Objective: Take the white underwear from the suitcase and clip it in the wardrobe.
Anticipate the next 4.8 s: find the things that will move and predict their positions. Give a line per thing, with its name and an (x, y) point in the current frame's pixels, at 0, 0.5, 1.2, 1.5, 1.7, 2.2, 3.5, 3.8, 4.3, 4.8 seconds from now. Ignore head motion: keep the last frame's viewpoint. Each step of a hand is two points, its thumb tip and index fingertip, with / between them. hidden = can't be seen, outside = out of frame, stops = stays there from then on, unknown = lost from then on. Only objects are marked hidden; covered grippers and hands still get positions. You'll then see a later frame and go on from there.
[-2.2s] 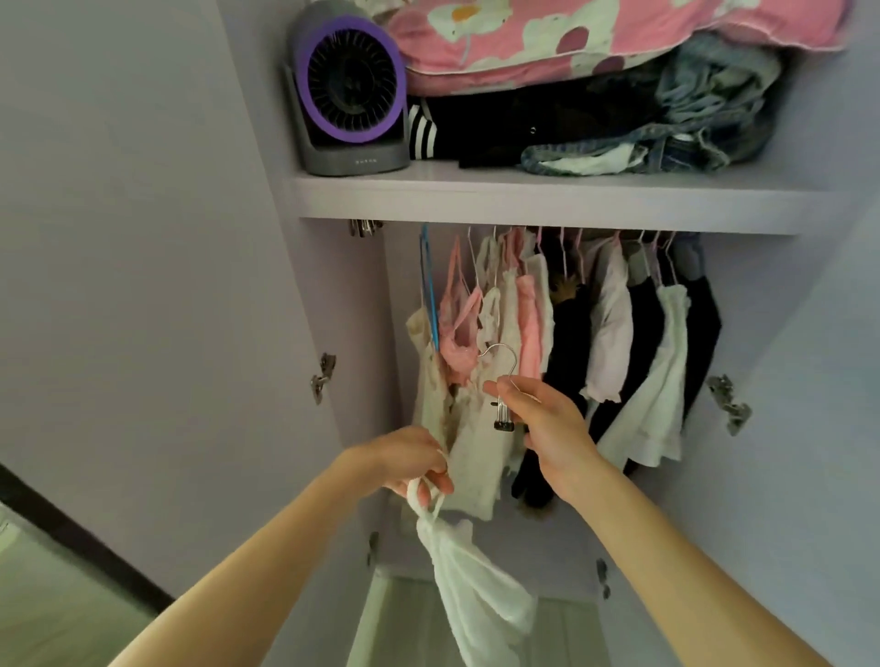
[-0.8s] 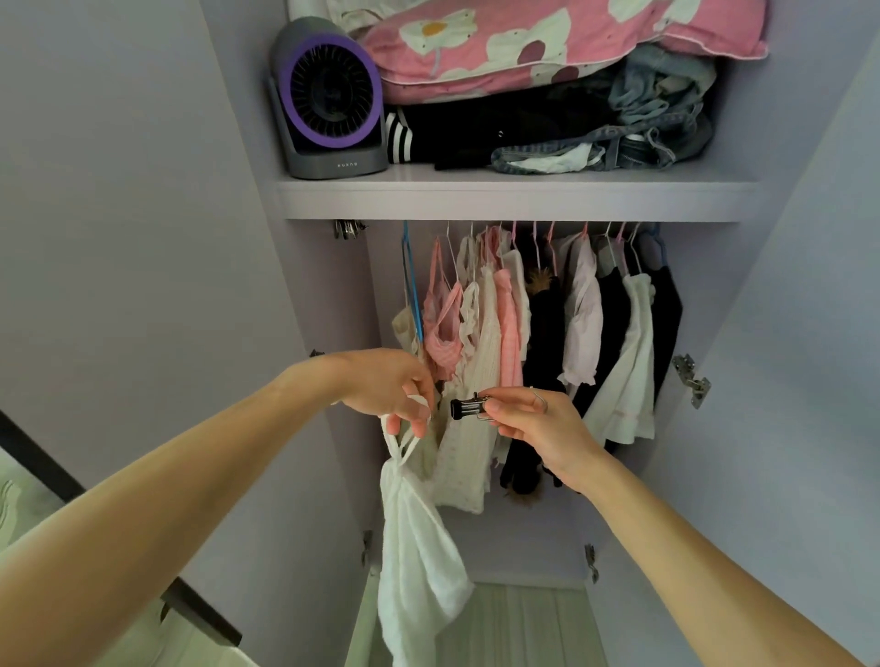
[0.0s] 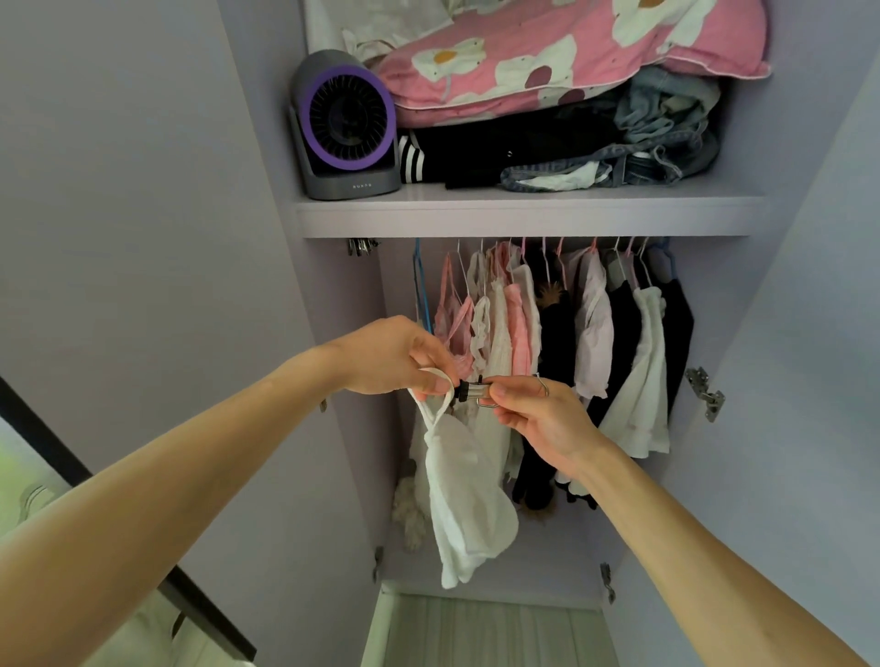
white bra with thin straps: (465, 495) (414, 553) (441, 504) (412, 538) (397, 538) (447, 497) (472, 492) (464, 511) (448, 480) (462, 506)
metal clip with hook: (474, 392) (462, 392) (441, 374) (446, 377) (450, 371) (456, 373) (443, 313) (436, 316) (432, 343) (430, 360)
left hand: (450, 389)/(458, 386) (448, 380)/(457, 378) (437, 363)/(444, 369) (434, 374)/(445, 369) (421, 379)/(443, 354) (419, 364)/(454, 331) (466, 321)/(455, 342) (451, 319)/(449, 343) (433, 326)/(436, 340) (424, 330)/(438, 341)
right hand: (493, 391)/(483, 387) (476, 389)/(460, 383) (456, 359)/(449, 358) (458, 366)/(451, 362) (465, 365)/(458, 358) (472, 368)/(458, 358) (451, 406)/(463, 402) (464, 424)/(470, 438) (465, 367)/(447, 357) (492, 427)/(461, 410)

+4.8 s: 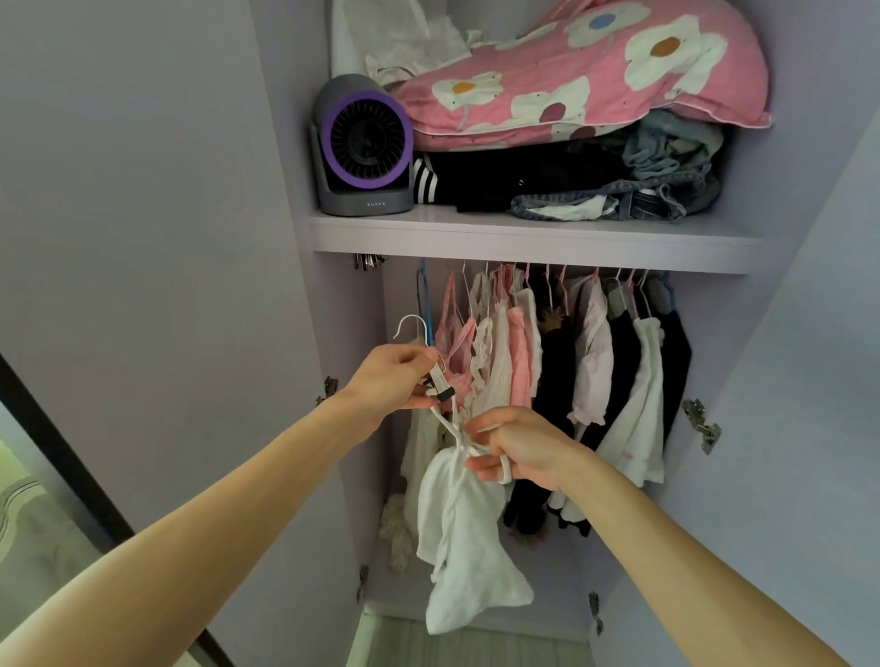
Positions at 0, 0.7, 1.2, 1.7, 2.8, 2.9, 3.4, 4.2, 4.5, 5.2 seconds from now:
white bra with thin straps: (463, 529) (433, 489) (449, 528) (402, 517) (416, 549) (420, 552) (460, 502) (456, 553) (480, 539) (470, 550)
metal clip with hook: (439, 381) (450, 365) (443, 377) (425, 377) (433, 378) (426, 377) (420, 380) (441, 389) (452, 397) (461, 403)
left hand: (435, 351)/(447, 362) (441, 335)/(450, 339) (436, 348)/(437, 345) (417, 344)/(422, 348) (425, 345)/(431, 349) (417, 348)/(425, 353) (408, 351)/(410, 351) (428, 363)/(427, 361) (435, 372)/(440, 380) (446, 382)/(461, 389)
right hand: (495, 450)/(465, 432) (475, 429)/(468, 408) (465, 435)/(453, 418) (443, 400)/(442, 400) (437, 447)/(429, 449) (445, 423)/(435, 422) (498, 380)/(480, 378) (480, 404)/(476, 436) (475, 407)/(465, 418) (487, 413)/(489, 419)

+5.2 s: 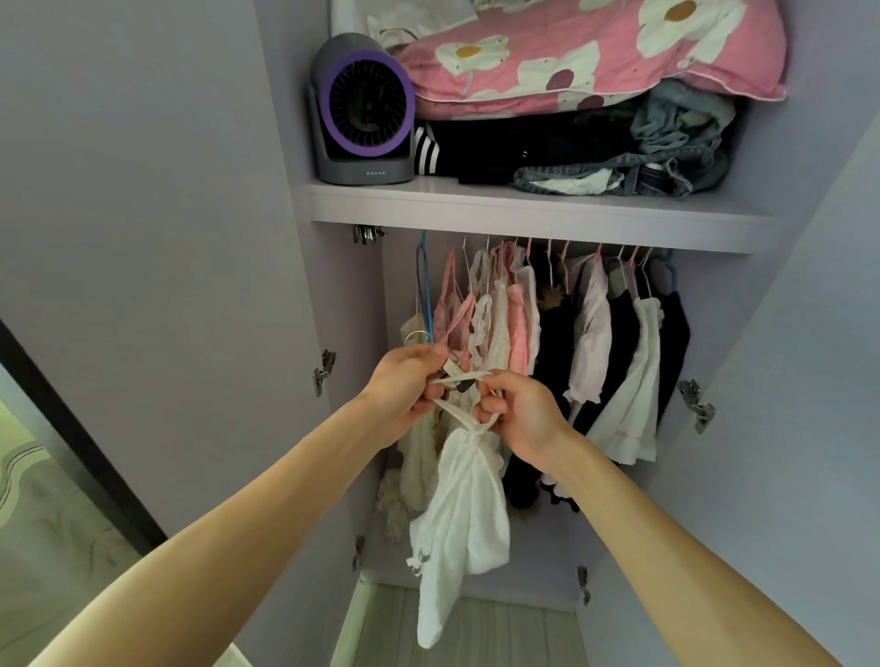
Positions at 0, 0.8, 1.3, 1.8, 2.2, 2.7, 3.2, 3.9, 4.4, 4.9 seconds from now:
white bra with thin straps: (462, 516) (468, 508) (454, 530) (447, 487) (427, 495) (455, 524) (420, 491) (422, 461) (382, 358) (403, 338)
metal clip with hook: (457, 374) (455, 370) (458, 394) (443, 370) (433, 391) (430, 391) (420, 374) (384, 312) (396, 261) (400, 229)
left hand: (442, 352)/(457, 361) (437, 351)/(449, 349) (461, 365)/(471, 375) (449, 337)/(461, 348) (449, 356)/(454, 370) (431, 328)/(435, 340) (403, 313)/(411, 319) (303, 304)/(308, 277) (318, 275)/(316, 239) (322, 273)/(322, 235)
right hand: (482, 385)/(484, 390) (470, 365)/(485, 392) (474, 376)/(475, 388) (465, 351)/(461, 343) (454, 340)/(449, 348) (436, 358)/(431, 361) (418, 377)/(412, 362) (376, 316)/(380, 320) (392, 263)/(396, 271) (404, 231)/(410, 231)

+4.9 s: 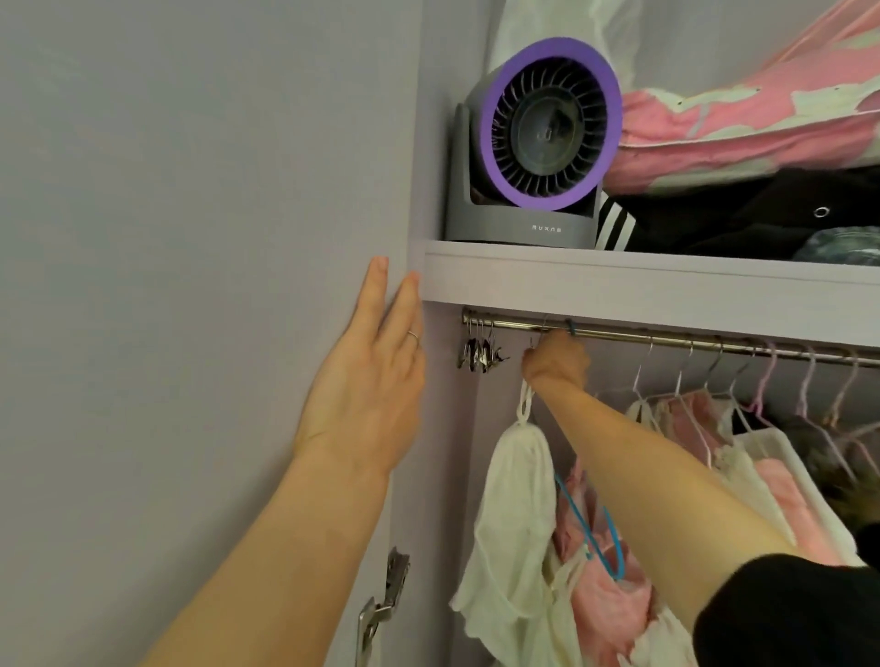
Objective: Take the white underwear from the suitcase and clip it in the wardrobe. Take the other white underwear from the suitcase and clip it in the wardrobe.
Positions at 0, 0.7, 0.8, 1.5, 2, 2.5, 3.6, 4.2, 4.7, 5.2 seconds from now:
left hand: (428, 385)/(439, 317) (502, 409)/(482, 369) (523, 420)/(510, 379) unknown
right hand: (539, 352)/(547, 354) (574, 445)/(581, 429) (681, 499)/(666, 476) unknown

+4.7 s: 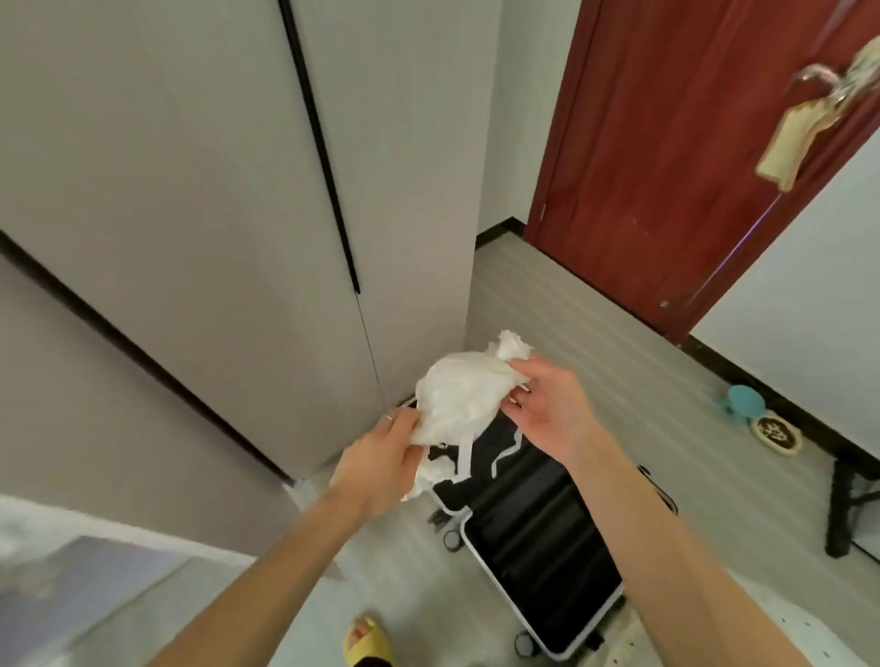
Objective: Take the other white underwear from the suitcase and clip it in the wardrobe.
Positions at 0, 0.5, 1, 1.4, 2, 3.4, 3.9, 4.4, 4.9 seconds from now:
white lace-edged bra: (463, 395) outside outside outside outside outside outside outside outside
left hand: (418, 438)/(418, 419) outside/(156, 639) outside outside outside unknown
right hand: (508, 369)/(503, 349) (153, 655)/(126, 650) outside outside outside outside outside outside outside

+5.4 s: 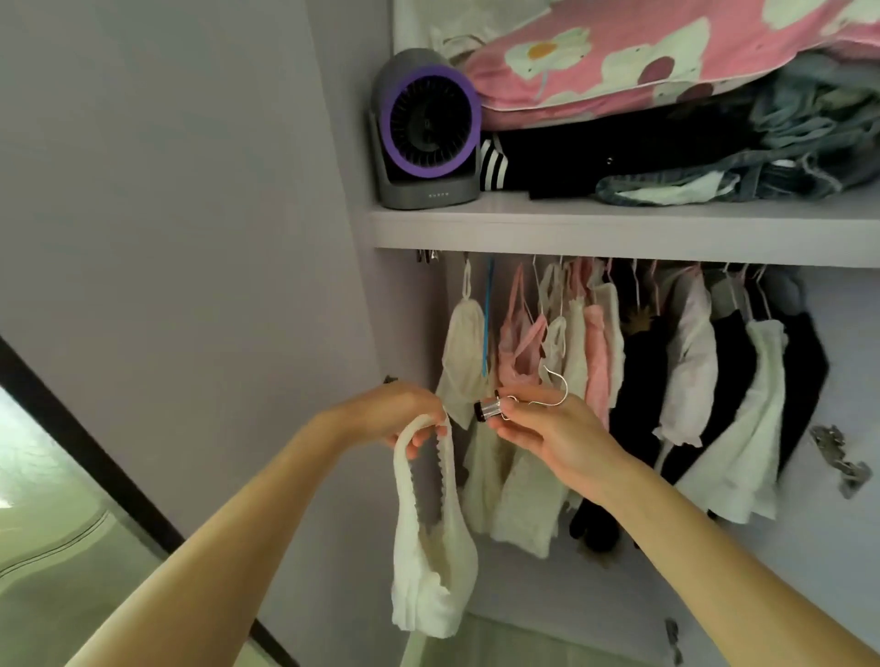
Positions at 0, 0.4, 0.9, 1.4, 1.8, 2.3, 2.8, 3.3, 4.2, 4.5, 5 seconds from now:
white lace-edged bra: (433, 557) (457, 620) (465, 584) (489, 631) (475, 602) (476, 615) (488, 599) (431, 548) (458, 386) (455, 341) (452, 274)
metal clip with hook: (491, 408) (512, 447) (519, 437) (518, 432) (508, 433) (499, 425) (495, 406) (459, 371) (446, 281) (449, 257) (452, 254)
left hand: (444, 422)/(438, 441) (473, 446)/(462, 451) (488, 441)/(489, 438) (507, 421)/(511, 421) (501, 413)/(508, 415) (499, 438)/(501, 433) (528, 432)/(498, 394) (452, 376)/(441, 395) (447, 287)/(447, 299) (451, 258)/(443, 261) (450, 289)/(443, 281)
right hand: (502, 405)/(492, 396) (533, 448)/(522, 425) (543, 431)/(533, 410) (540, 426)/(530, 406) (531, 423)/(523, 402) (499, 416)/(506, 378) (486, 379)/(503, 391) (489, 332)/(488, 361) (486, 229)/(493, 204) stops

